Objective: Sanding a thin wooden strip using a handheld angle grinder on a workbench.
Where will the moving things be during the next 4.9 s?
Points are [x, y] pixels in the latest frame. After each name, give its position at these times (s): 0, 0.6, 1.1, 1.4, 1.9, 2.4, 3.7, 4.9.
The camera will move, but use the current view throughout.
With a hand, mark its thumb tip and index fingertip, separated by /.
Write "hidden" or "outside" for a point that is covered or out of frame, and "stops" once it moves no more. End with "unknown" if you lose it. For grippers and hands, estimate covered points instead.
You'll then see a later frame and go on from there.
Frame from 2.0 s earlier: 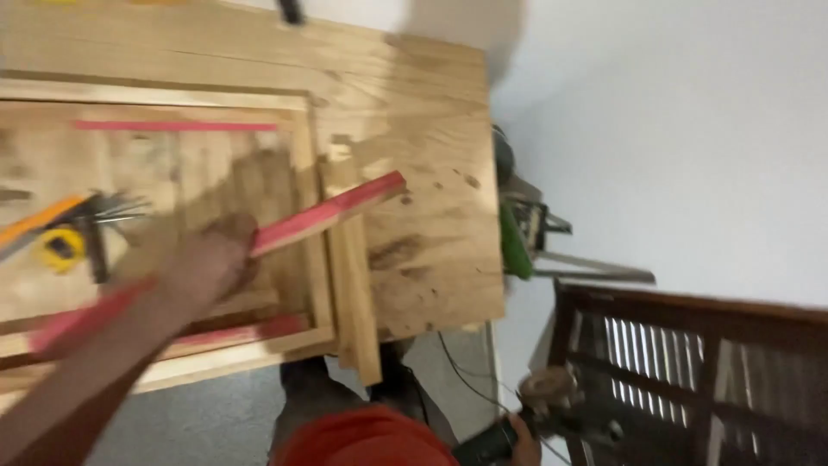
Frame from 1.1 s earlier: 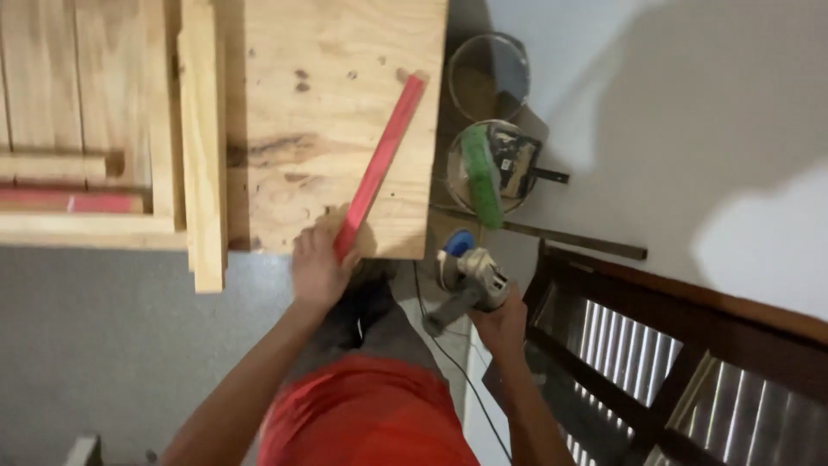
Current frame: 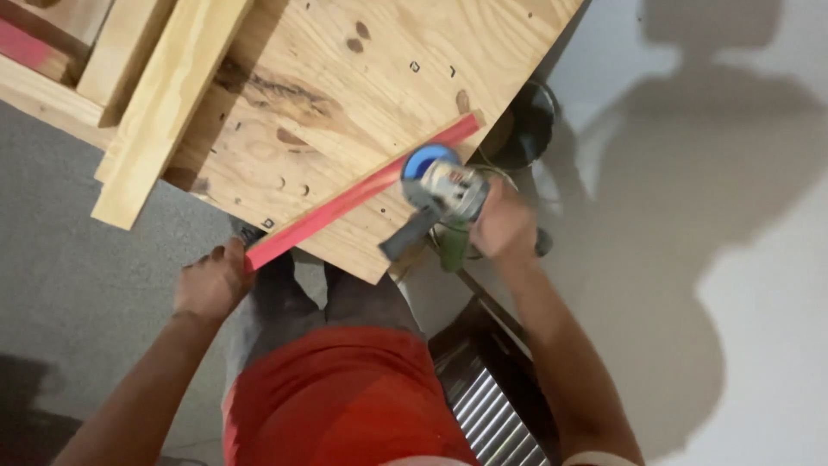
angle grinder with blue disc: [450, 190] [401, 223] [506, 158] [424, 220] [458, 188] [475, 177] [496, 142] [422, 242]
left hand: [253, 274]/[234, 263] [255, 277]/[233, 266] [256, 279]/[233, 266] [256, 279]/[233, 265] [256, 280]/[235, 267] [253, 280]/[235, 268] [252, 277]/[238, 266] [355, 306]/[320, 239]
right hand: [473, 224]/[492, 186] [438, 255]/[451, 213] [507, 207]/[538, 167] [462, 247]/[474, 205] [481, 224]/[506, 183] [491, 214]/[520, 178] [500, 198]/[528, 157] [411, 280]/[436, 244]

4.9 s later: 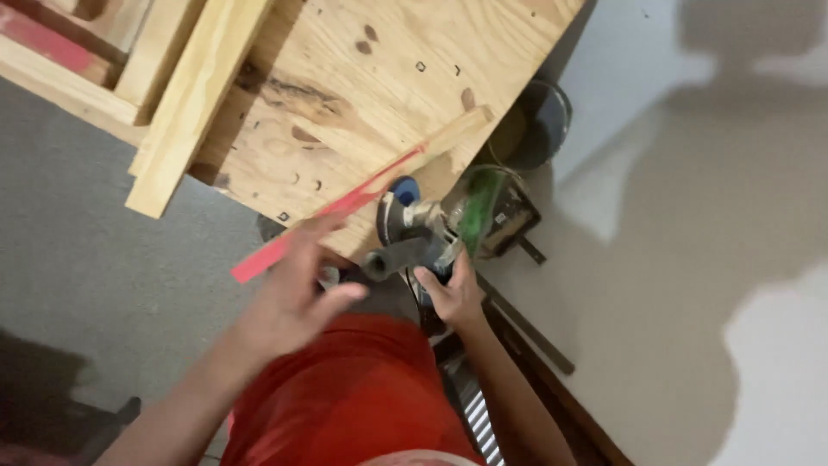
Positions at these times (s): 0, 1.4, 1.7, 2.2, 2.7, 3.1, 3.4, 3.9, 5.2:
thin wooden strip with red paint: [364, 193] [364, 193] [372, 196] [375, 198] [375, 199] [375, 201] [382, 191] stops
angle grinder with blue disc: [424, 233] [356, 296] [449, 220] [441, 196] [447, 194] [464, 177] [392, 233] [393, 227] [435, 194]
left hand: [357, 286]/[325, 223] [288, 396]/[302, 370] [298, 291]/[266, 247] [283, 284]/[264, 266] [275, 263]/[263, 267] [277, 273]/[265, 270] [288, 282]/[270, 269] stops
right hand: [414, 268]/[438, 235] [336, 335]/[370, 293] [437, 257]/[479, 232] [455, 235]/[476, 191] [464, 226]/[484, 186] [473, 217]/[504, 182] [419, 271]/[426, 229] [420, 263]/[433, 222] [450, 241]/[471, 200]

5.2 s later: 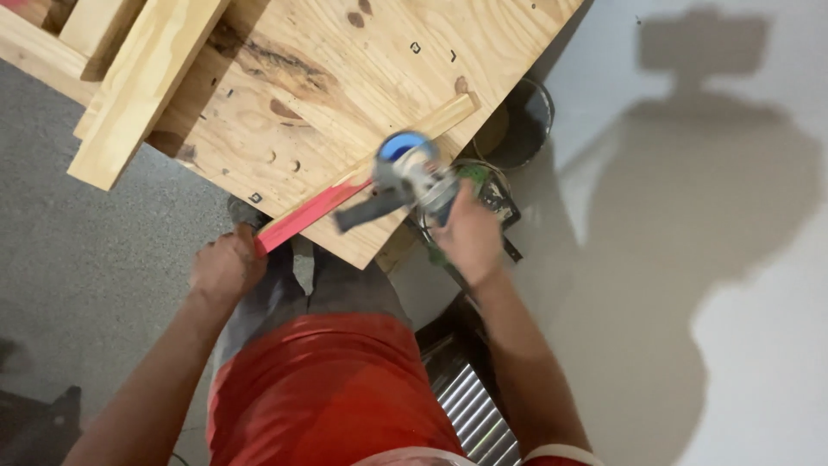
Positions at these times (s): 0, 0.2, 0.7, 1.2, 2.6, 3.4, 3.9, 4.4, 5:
thin wooden strip with red paint: [362, 176] [364, 176] [365, 178] [364, 174] [353, 185] [352, 184] [356, 185] [355, 182] [351, 153]
angle grinder with blue disc: [424, 179] [451, 167] [432, 187] [416, 202] [383, 194] [325, 258] [332, 258] [349, 249] [460, 285]
left hand: [265, 264]/[245, 251] [265, 263]/[243, 249] [266, 265]/[244, 249] [265, 261]/[244, 246] [262, 270]/[242, 250] [246, 274]/[233, 247] [247, 270]/[232, 251] [246, 271]/[229, 252] [296, 197]/[278, 162]
right hand: [437, 229]/[461, 187] [451, 219]/[487, 179] [430, 243]/[459, 200] [415, 251]/[448, 212] [394, 255]/[417, 205] [358, 294]/[374, 249] [359, 295]/[380, 249] [369, 294]/[397, 257] [429, 314]/[464, 304]

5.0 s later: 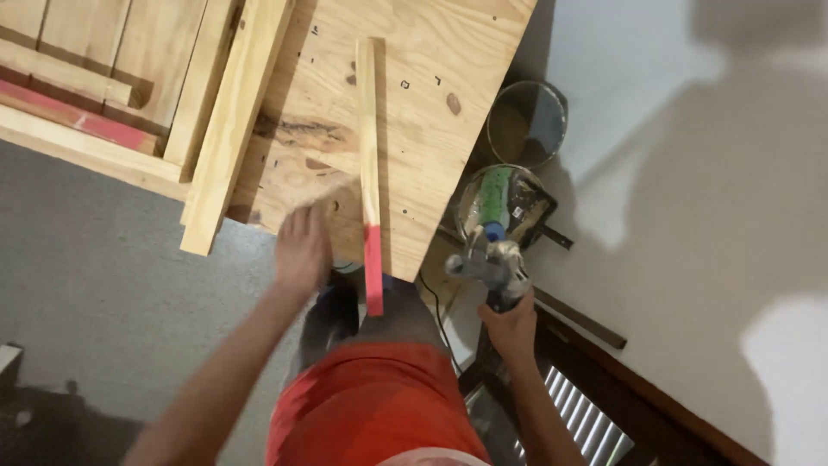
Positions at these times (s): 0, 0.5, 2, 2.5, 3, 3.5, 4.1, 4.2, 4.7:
thin wooden strip with red paint: [370, 179] [397, 164] [394, 198] stops
angle grinder with blue disc: [501, 269] [562, 250] [422, 204] [428, 200] [456, 156] [479, 126] [480, 124] [467, 134] [456, 144]
left hand: [337, 226]/[316, 201] [368, 153]/[375, 141] [357, 293]/[332, 288] stops
right hand: [478, 303]/[511, 288] [530, 280]/[564, 269] [459, 226]/[461, 183] [466, 218]/[471, 181] [482, 190]/[497, 149] [492, 172]/[511, 129] [494, 170]/[512, 128] [492, 173]/[508, 132] [485, 175]/[497, 129]

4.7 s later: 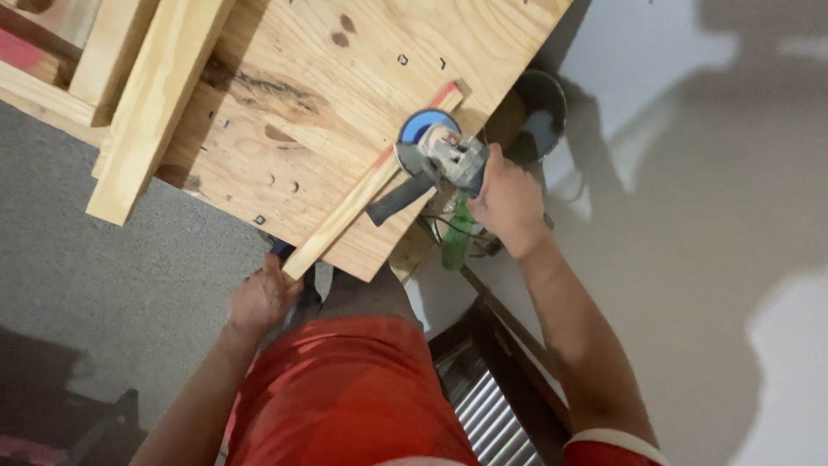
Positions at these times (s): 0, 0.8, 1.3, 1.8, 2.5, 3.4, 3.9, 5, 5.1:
angle grinder with blue disc: [449, 155] [496, 129] [489, 124] [418, 188] [435, 153] [388, 238] [440, 189] [389, 247] [388, 236]
left hand: [308, 287]/[282, 278] [310, 288]/[283, 281] [313, 291]/[288, 280] [312, 289]/[288, 278] [314, 288]/[288, 281] [317, 290]/[291, 281] [315, 290]/[290, 283] [304, 297]/[294, 299] [306, 303]/[291, 291]
right hand: [473, 199]/[499, 150] [499, 181]/[536, 133] [502, 175]/[535, 123] [453, 223]/[467, 173] [461, 210]/[477, 161] [435, 257]/[439, 210] [463, 230]/[490, 187] [409, 282]/[425, 240] [411, 276]/[426, 232]

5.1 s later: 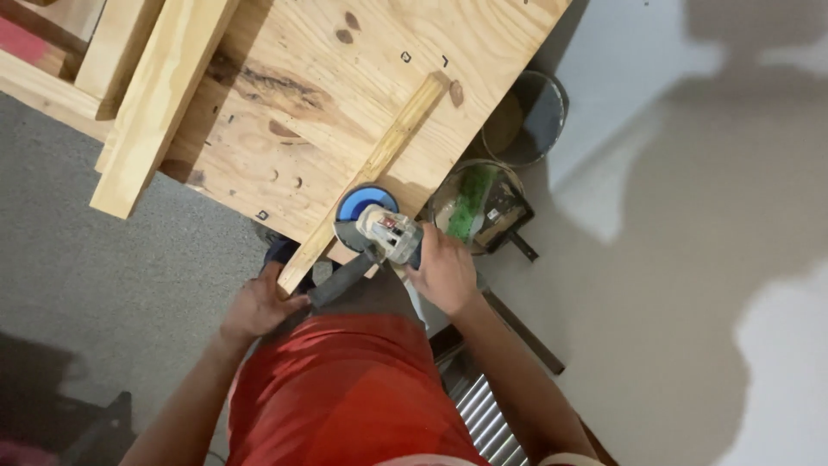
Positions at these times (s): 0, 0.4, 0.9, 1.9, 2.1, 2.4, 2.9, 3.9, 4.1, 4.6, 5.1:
thin wooden strip with red paint: [361, 183] [361, 195] [358, 191] [362, 189] [362, 190] [361, 190] [362, 189] [355, 195] [353, 198] [354, 193] [354, 201]
angle grinder with blue disc: [388, 232] [446, 146] [437, 125] [430, 162] [433, 165] [408, 178] [445, 135] [343, 251] [417, 156] [348, 256] [327, 276]
left hand: [307, 299]/[291, 288] [289, 295]/[278, 292] [295, 298]/[281, 292] [293, 296]/[282, 289] [292, 298]/[280, 293] [295, 296]/[279, 290] [298, 293]/[279, 286] [277, 302]/[261, 295] [279, 303]/[262, 293] [277, 302]/[263, 295] [271, 312]/[262, 291]
right hand: [411, 271]/[426, 228] [456, 199]/[477, 153] [447, 186]/[469, 138] [462, 203]/[482, 156] [457, 207]/[469, 163] [436, 218]/[452, 174] [450, 194]/[477, 149] [381, 278]/[376, 232] [428, 217]/[449, 166] [385, 283]/[386, 241] [366, 301]/[371, 252]

